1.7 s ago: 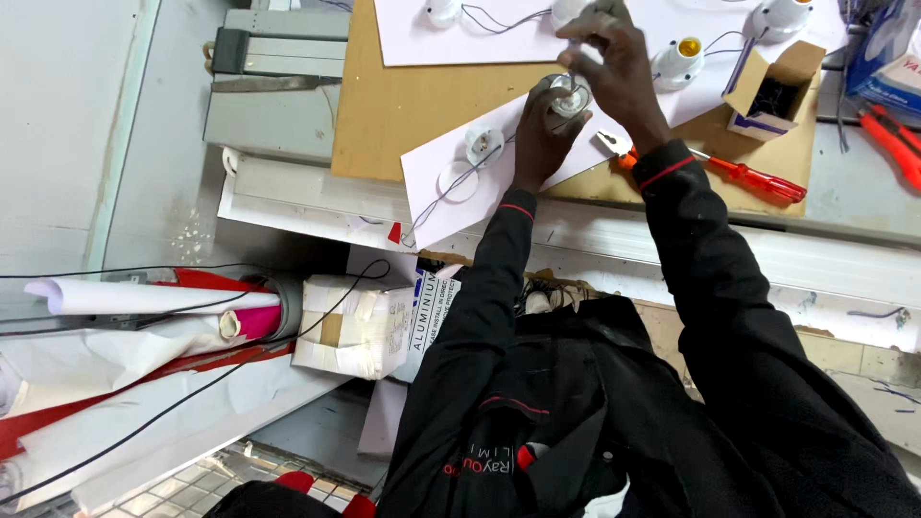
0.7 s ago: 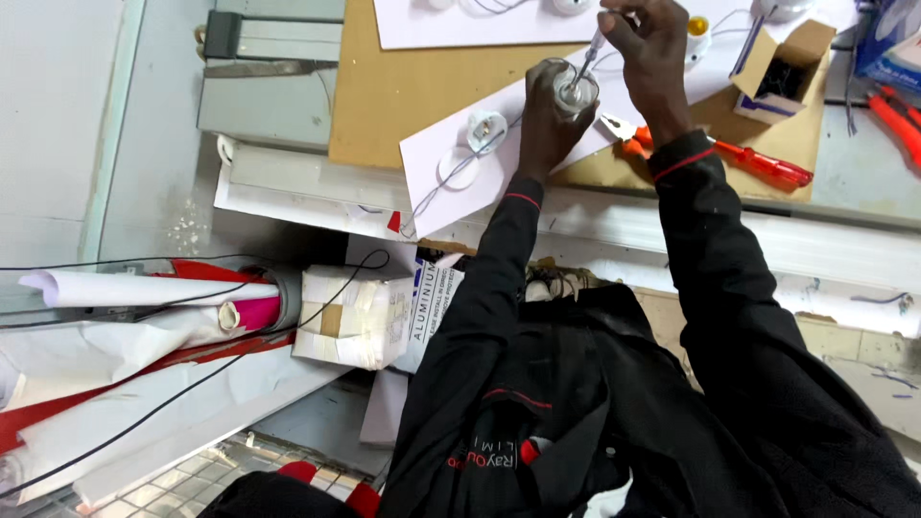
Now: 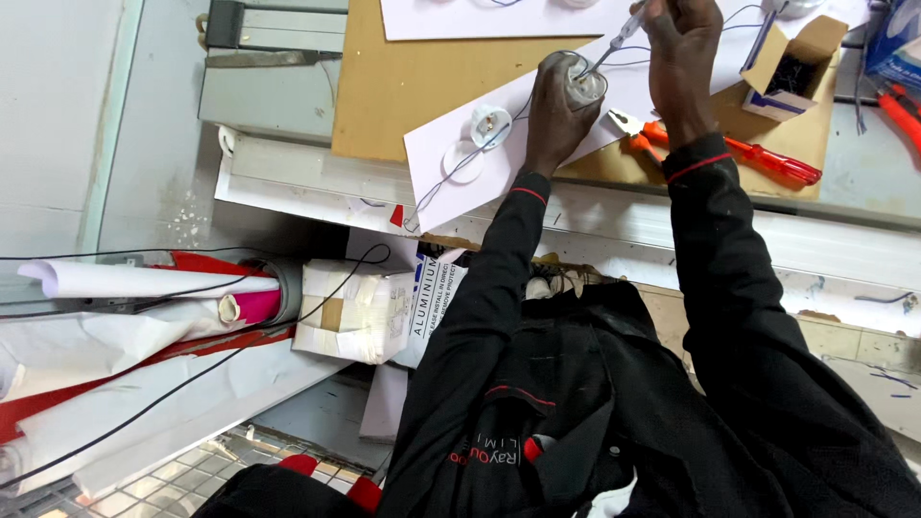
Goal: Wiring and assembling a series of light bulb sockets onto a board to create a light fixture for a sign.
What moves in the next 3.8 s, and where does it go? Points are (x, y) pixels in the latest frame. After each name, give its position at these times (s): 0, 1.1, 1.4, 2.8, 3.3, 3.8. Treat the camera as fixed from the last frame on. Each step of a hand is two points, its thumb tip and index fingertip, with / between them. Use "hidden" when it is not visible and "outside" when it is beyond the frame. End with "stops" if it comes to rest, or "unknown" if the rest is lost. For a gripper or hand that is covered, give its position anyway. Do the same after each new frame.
left hand: (599, 98)/(576, 61) (602, 98)/(577, 66) (586, 99)/(581, 63) (575, 81)/(577, 81) (602, 98)/(590, 55) (609, 97)/(588, 58)
right hand: (644, 1)/(648, 10) (610, 79)/(598, 74) (608, 70)/(602, 71) (600, 70)/(590, 76) (621, 77)/(608, 72) (613, 69)/(611, 71)

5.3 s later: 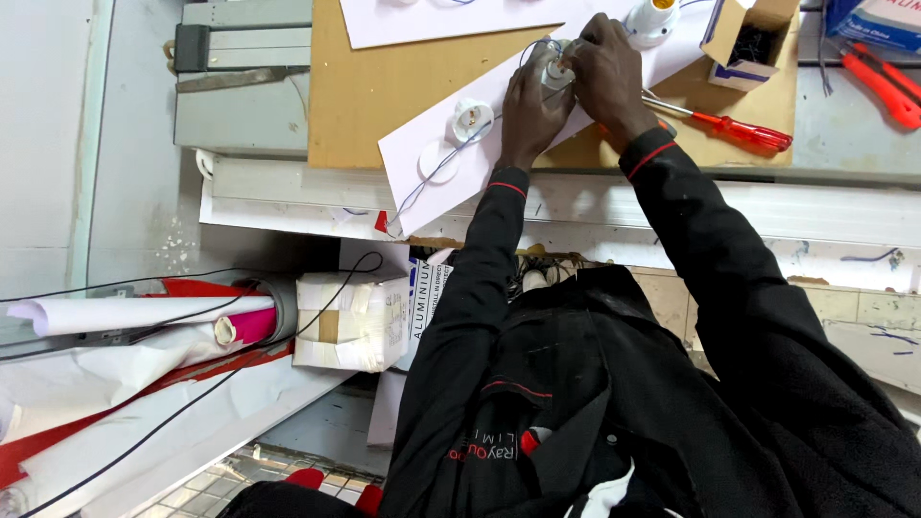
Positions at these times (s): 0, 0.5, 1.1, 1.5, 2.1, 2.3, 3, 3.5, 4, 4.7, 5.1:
small clear tester screwdriver: hidden hidden hidden hidden (582, 45) (568, 43) (560, 54) (561, 47) (556, 49) stops
left hand: (567, 85)/(550, 49) (556, 72)/(551, 54) (556, 69)/(551, 52) (559, 73)/(552, 60) (547, 80)/(544, 75) (545, 85)/(541, 78) (546, 90)/(539, 81) (549, 87)/(538, 76) (547, 88)/(537, 81) (544, 87)/(536, 84) (549, 82)/(531, 54)
right hand: (572, 63)/(565, 63) (572, 62)/(576, 65) (565, 57)/(566, 58) (565, 60)/(563, 67) (595, 1)/(603, 1) (572, 13)/(552, 17) (556, 29)/(554, 34) (554, 46)/(532, 18) (547, 54)/(526, 14) (552, 47)/(519, 16) (536, 57)/(529, 34)

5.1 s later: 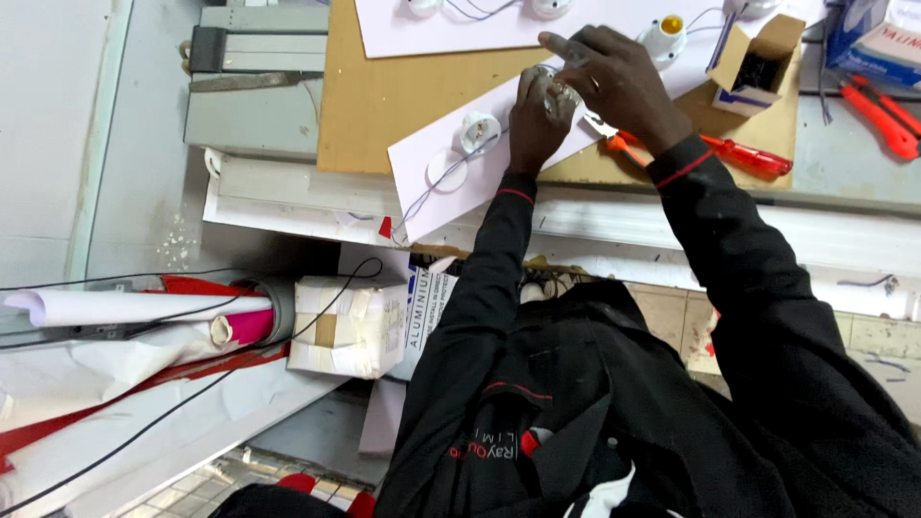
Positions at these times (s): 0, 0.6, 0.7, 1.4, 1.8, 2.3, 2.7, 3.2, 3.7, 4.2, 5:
small clear tester screwdriver: (571, 65) (562, 71) (565, 70) (564, 50) (566, 70) (568, 61) (562, 61) (560, 62) (555, 71) (557, 52) (583, 66)
left hand: (563, 94)/(548, 66) (560, 96)/(549, 69) (560, 97)/(553, 80) (563, 93)/(548, 67) (560, 98)/(549, 77) (561, 100)/(554, 87) (560, 98)/(551, 80) (557, 96)/(546, 65) (558, 99)/(553, 83) (559, 98)/(556, 87) (565, 96)/(548, 74)
right hand: (557, 67)/(551, 45) (561, 68)/(543, 55) (553, 68)/(539, 44) (555, 68)/(538, 34) (550, 79)/(540, 45) (558, 66)/(547, 33) (559, 73)/(541, 37) (553, 71)/(538, 54) (551, 76)/(530, 46) (562, 75)/(550, 67) (572, 59)/(597, 65)

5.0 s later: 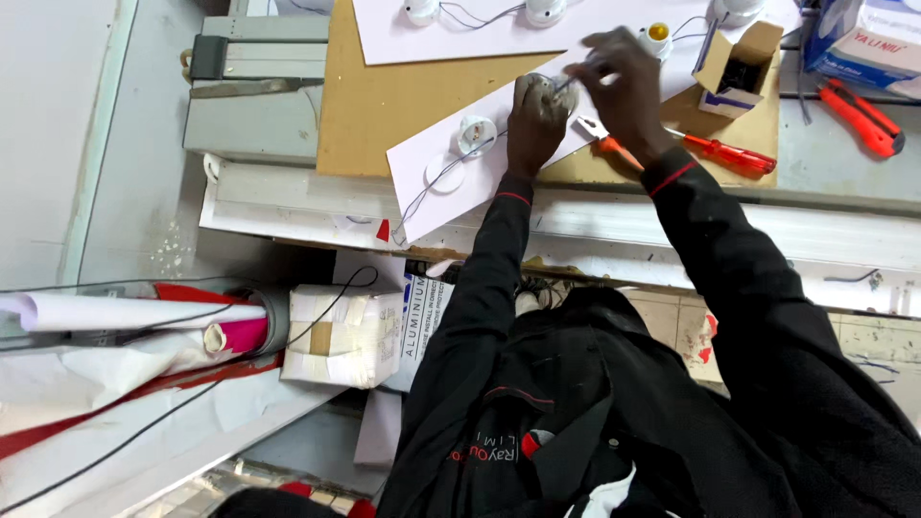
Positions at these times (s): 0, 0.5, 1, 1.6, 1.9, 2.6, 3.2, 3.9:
white bulb socket with brass insert: (557, 96) (559, 95) (555, 100) (539, 111) (533, 111) (537, 111) (539, 116) (545, 108)
small clear tester screwdriver: (576, 75) (612, 99) hidden hidden hidden (630, 95) stops
left hand: (558, 106)/(542, 86) (560, 107)/(550, 78) (574, 114)/(543, 74) (547, 133)/(530, 90) (544, 132)/(522, 83) (498, 120)/(498, 122) (530, 122)/(535, 106) (528, 116)/(516, 96)
right hand: (565, 69)/(589, 74) (624, 107)/(624, 97) (595, 103)/(580, 69) (580, 103)/(583, 95) (574, 103)/(559, 74) (545, 140)/(533, 91) (543, 141)/(534, 89) (543, 124)/(545, 87)

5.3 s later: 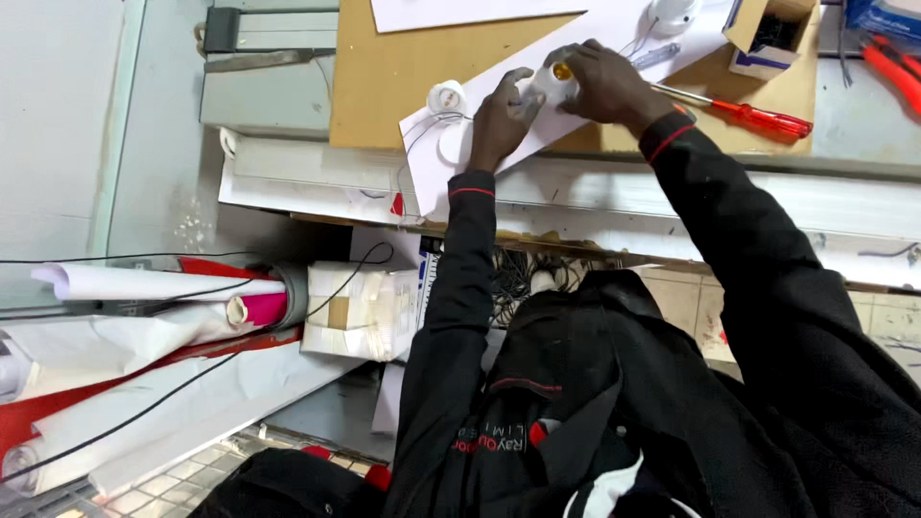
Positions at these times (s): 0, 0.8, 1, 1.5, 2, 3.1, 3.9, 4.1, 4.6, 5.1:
orange-handled pliers: (633, 116) (633, 116) (637, 110) (647, 94) (658, 76) (662, 91) stops
left hand: (538, 103)/(530, 84) (559, 109)/(546, 65) (555, 104)/(547, 67) (566, 105)/(544, 67) (567, 109)/(547, 72) (566, 104)/(544, 65) (565, 109)/(545, 67) stops
right hand: (561, 114)/(549, 68) (574, 100)/(556, 55) (564, 97)/(556, 46) (604, 95)/(604, 69) (638, 76)/(636, 80) unknown

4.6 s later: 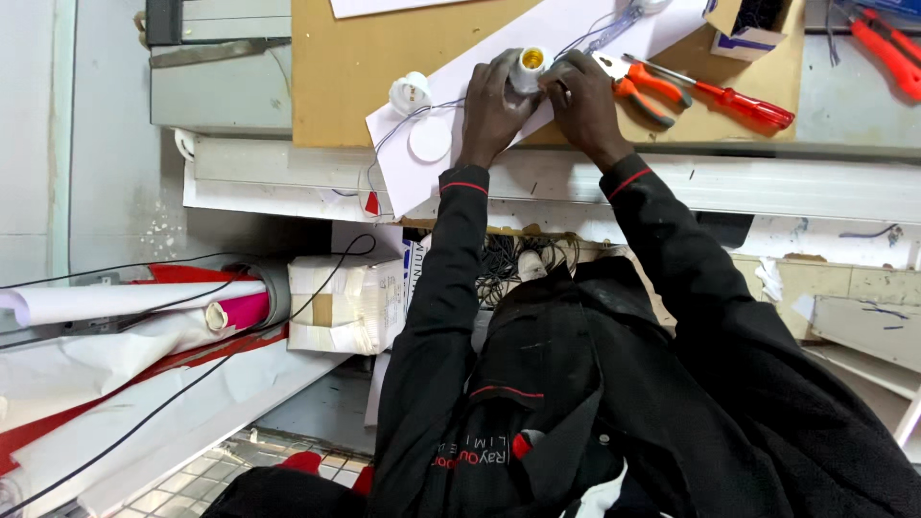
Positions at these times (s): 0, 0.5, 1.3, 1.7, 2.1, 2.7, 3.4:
red-handled screwdriver: (730, 99) (730, 99) (730, 90) (700, 54) (621, 62) (591, 49) (614, 27)
right hand: (550, 77)/(542, 79) (557, 71)/(546, 75) (648, 73)/(667, 64) (710, 66)/(696, 40) (628, 48)/(629, 38) (594, 71)/(601, 33) outside/(635, 14)

